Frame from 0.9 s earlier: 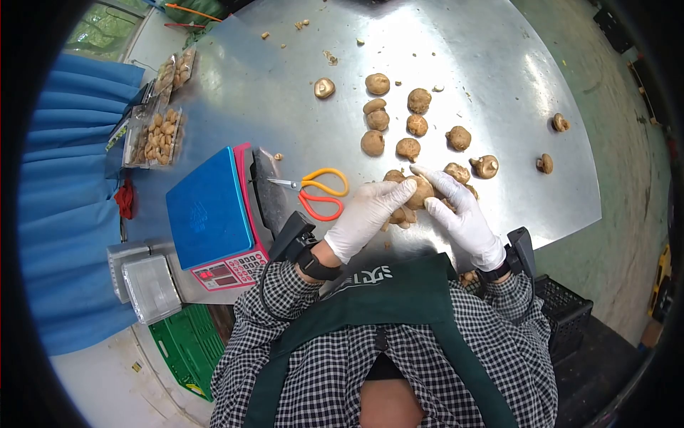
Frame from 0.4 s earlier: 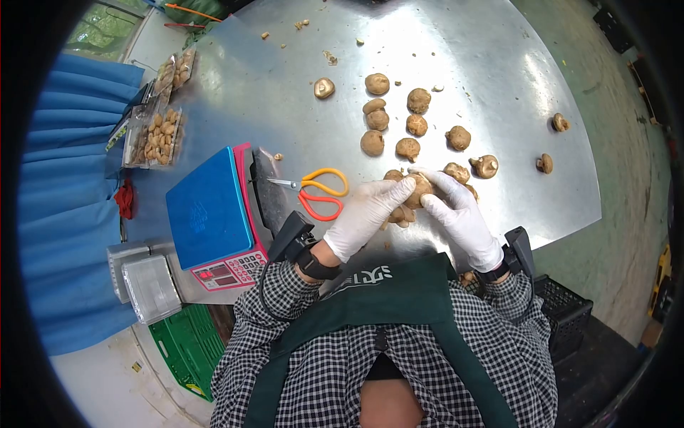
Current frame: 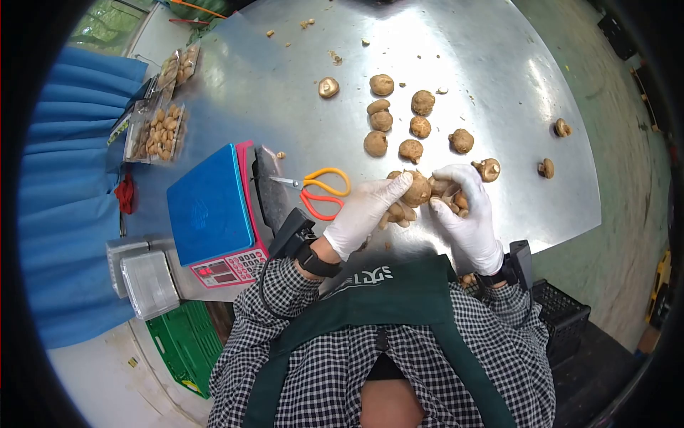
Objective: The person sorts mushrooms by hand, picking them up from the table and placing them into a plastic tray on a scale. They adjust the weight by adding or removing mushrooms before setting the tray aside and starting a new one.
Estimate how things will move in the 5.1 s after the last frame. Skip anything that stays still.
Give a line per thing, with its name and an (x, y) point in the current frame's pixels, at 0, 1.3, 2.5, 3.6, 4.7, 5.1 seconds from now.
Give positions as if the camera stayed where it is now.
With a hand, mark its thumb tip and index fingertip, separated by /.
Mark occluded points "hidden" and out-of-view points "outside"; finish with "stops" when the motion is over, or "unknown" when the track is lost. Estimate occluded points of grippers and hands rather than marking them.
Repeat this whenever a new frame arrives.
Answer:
brown mushroom with pale stem: (328, 88) (328, 88) (328, 88) (387, 125) hidden hidden
brown mushroom: (382, 85) (382, 85) (382, 85) (410, 127) hidden hidden
brown mushroom: (423, 103) (423, 103) (423, 103) (429, 149) hidden hidden
large brown mushroom: (416, 188) (403, 181) (403, 181) hidden hidden hidden
left hand: (404, 172)/(415, 202) (356, 236)/(344, 212) (447, 286)/(479, 256) (388, 136)/(391, 120) (370, 274)/(363, 238) (411, 267)/(417, 243)
right hand: (431, 206)/(435, 171) (569, 140)/(586, 132) (489, 265)/(480, 243) (404, 134)/(403, 123) (383, 210)/(375, 173) (412, 243)/(419, 233)

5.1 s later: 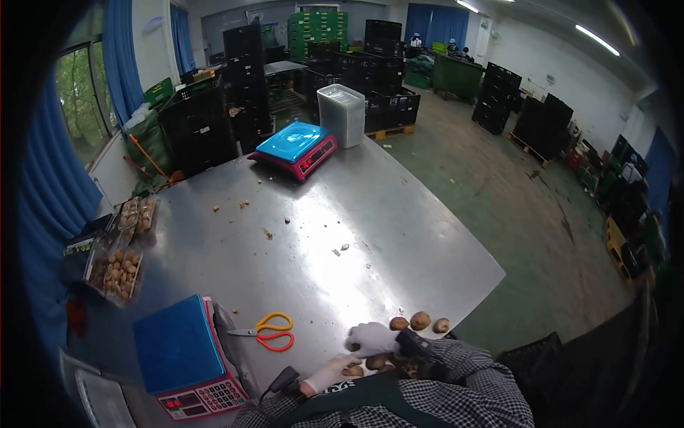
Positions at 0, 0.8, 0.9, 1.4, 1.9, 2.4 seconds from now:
handful of brown mushrooms: hidden (365, 355) (352, 353) (190, 360) hidden hidden
left hand: (359, 375)/(357, 357) (367, 355)/(377, 346) (353, 352)/(363, 344) (179, 357)/(185, 343) unknown
right hand: (352, 356)/(355, 349) (403, 318)/(409, 306) (407, 329)/(416, 324) (379, 333)/(387, 326) (283, 378)/(292, 370) (270, 422)/(280, 411)

